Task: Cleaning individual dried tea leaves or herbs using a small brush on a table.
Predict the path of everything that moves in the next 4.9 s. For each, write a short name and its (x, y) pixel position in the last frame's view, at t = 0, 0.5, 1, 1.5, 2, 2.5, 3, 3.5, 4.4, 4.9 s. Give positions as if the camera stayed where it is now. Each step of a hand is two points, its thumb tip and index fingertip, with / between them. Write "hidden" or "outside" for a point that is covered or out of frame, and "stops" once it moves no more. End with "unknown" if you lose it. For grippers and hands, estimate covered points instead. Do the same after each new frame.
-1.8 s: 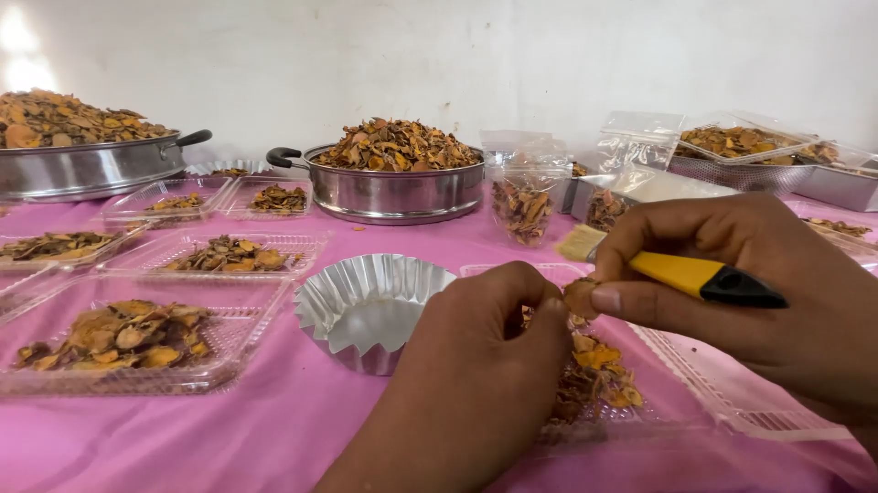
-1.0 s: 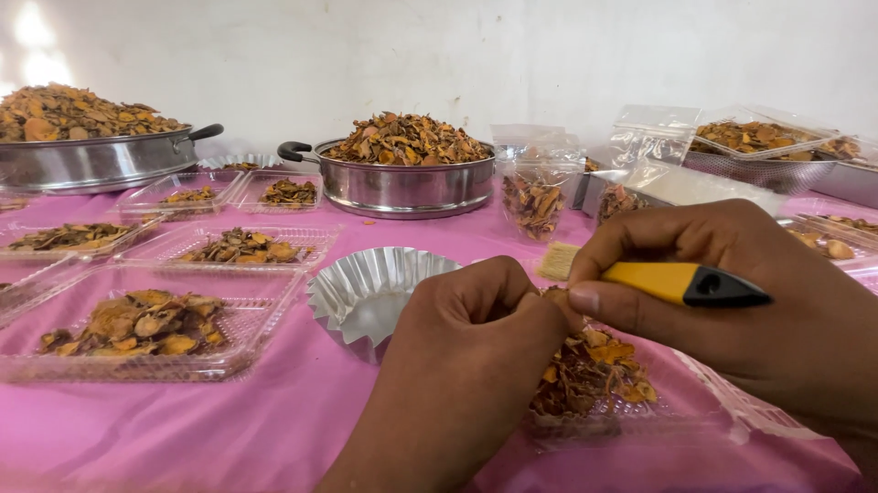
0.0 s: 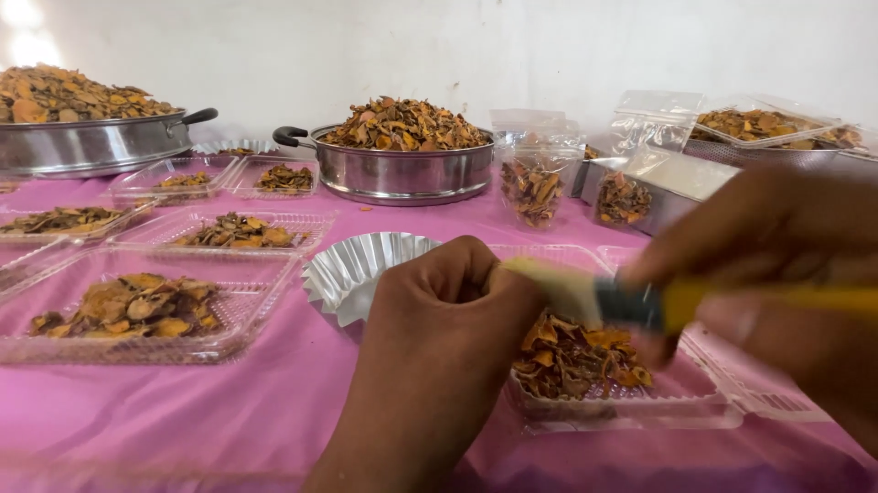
small yellow-handled brush: hidden hidden (653, 282) (686, 287) (699, 266) (708, 355) (634, 286) (670, 242) (677, 252) (791, 262)
round tan dried herb slice: (542, 281) (531, 272) (558, 288) (576, 300) (546, 292) (518, 270) hidden hidden hidden hidden
jagged orange dried herb slice: hidden hidden hidden hidden hidden hidden hidden (578, 257) (547, 258) (563, 298)
left hand: (528, 295)/(488, 324) (510, 289)/(467, 319) (543, 310)/(539, 343) (552, 307)/(576, 317) (550, 295)/(524, 341) (515, 274)/(521, 311) (417, 279)/(413, 281) (490, 267)/(489, 288) (565, 273)/(508, 313) (560, 294)/(505, 326)

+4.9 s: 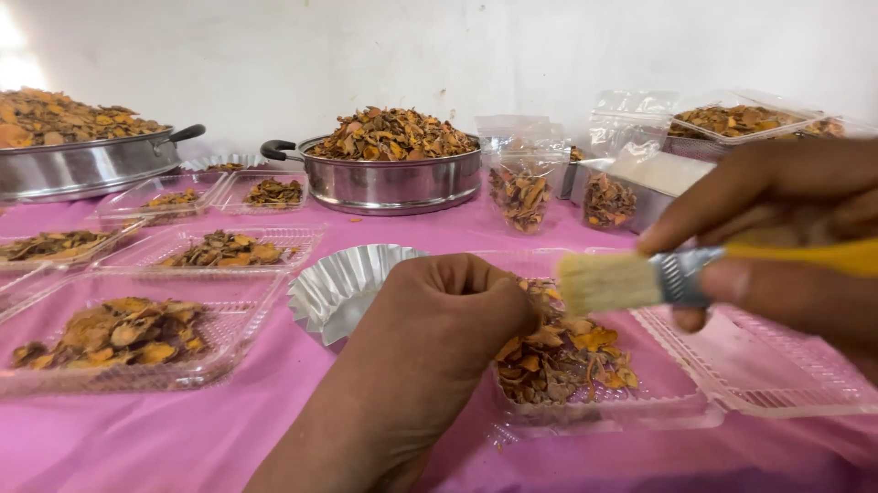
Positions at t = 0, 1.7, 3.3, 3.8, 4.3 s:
small yellow-handled brush: (755, 263) (746, 240) hidden hidden (656, 287)
jagged orange dried herb slice: (536, 307) (576, 264) (526, 279) (513, 268) (548, 274)
left hand: (535, 302)/(479, 338) (547, 273)/(545, 270) (535, 264)/(504, 333) (528, 282)/(526, 331) (529, 285)/(510, 330)
right hand: (727, 219)/(690, 174) (614, 285)/(630, 243) unknown

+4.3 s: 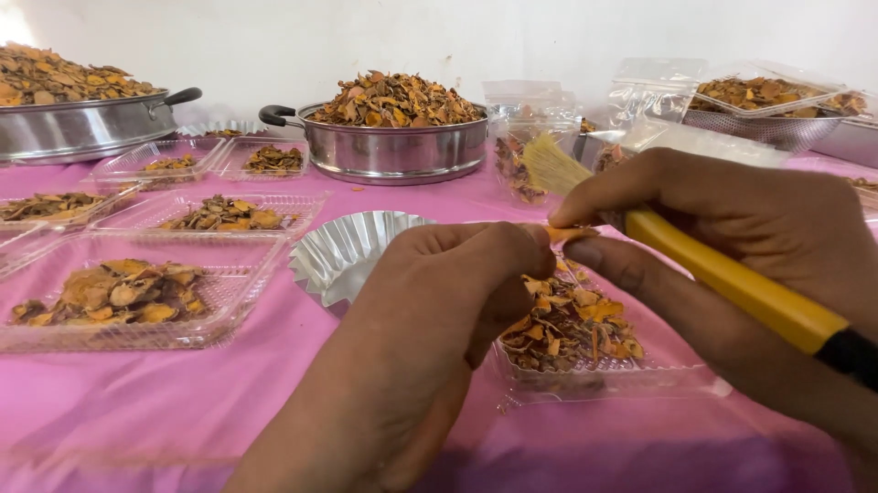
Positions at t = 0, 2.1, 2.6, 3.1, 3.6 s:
small yellow-handled brush: (679, 248) (757, 197) (578, 282) (696, 230) (713, 220)
jagged orange dried herb slice: (565, 234) (434, 193) (348, 283) stops
oval dried herb slice: hidden (514, 301) (508, 308) (551, 227) (578, 225)
left hand: (545, 245)/(526, 289) (427, 252)/(414, 273) (396, 265)/(397, 277) (484, 243)/(486, 289) (574, 237)/(535, 282)
right hand: (576, 237)/(565, 227) (656, 174)/(632, 190) (513, 301)/(499, 299) (568, 228)/(574, 225) (613, 208)/(608, 182)

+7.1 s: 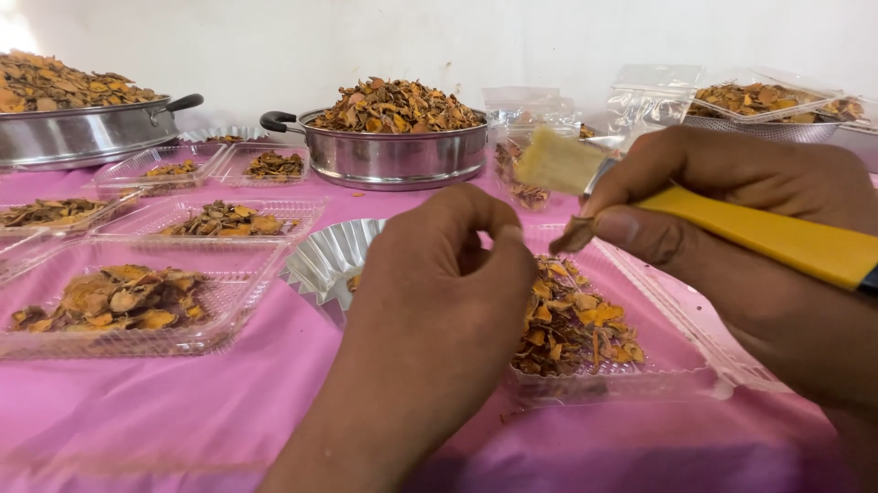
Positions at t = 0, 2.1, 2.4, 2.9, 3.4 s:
small yellow-handled brush: (693, 210) (741, 249) (632, 272) (633, 228) (676, 200)
thin brown dried herb slice: (573, 236) (417, 210) hidden hidden hidden
left hand: (512, 241)/(524, 271) (411, 253)/(419, 268) (429, 250)/(422, 266) (488, 269)/(492, 289) (522, 270)/(506, 317)
right hand: (595, 213)/(584, 226) (662, 245)/(604, 278) (554, 300)/(552, 311) (546, 258)/(549, 264) (532, 257)/(542, 261)

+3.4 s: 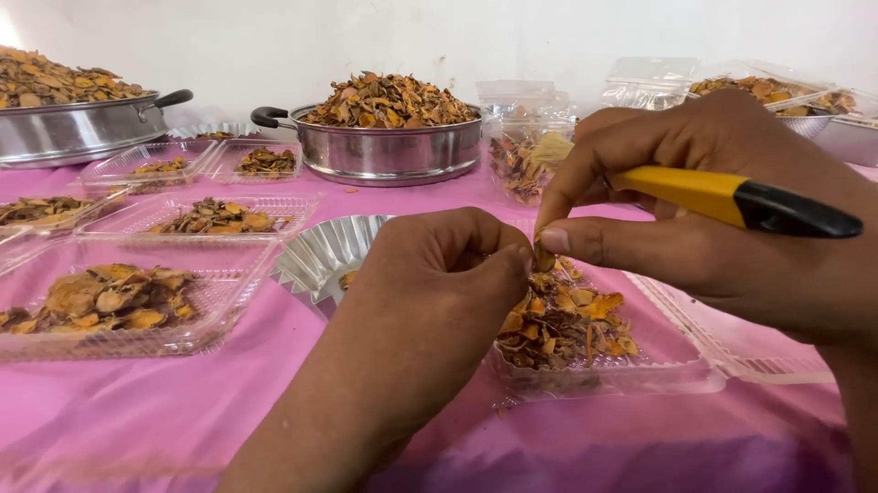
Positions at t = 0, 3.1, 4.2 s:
small yellow-handled brush: (672, 186) (735, 268) (722, 215)
small dried herb slice: (543, 255) (478, 202) hidden
left hand: (523, 257)/(508, 302) (469, 237)/(454, 272) (518, 282)/(527, 304)
right hand: (533, 244)/(542, 248) (696, 205)/(666, 195) (605, 268)/(631, 283)

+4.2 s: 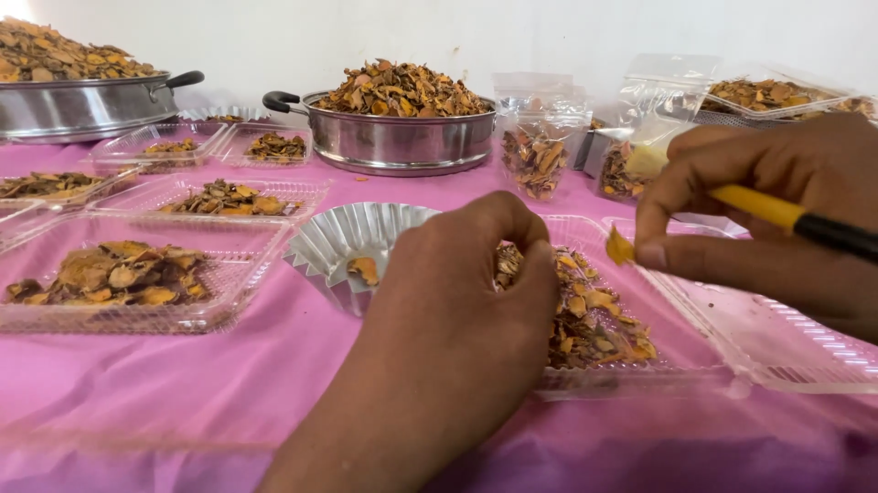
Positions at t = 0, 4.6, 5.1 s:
small yellow-handled brush: (748, 201) hidden (641, 298)
small orange dried herb slice: (620, 248) (529, 206) hidden
left hand: (541, 260)/(548, 283) (524, 221)/(525, 267) (426, 237)/(427, 253)

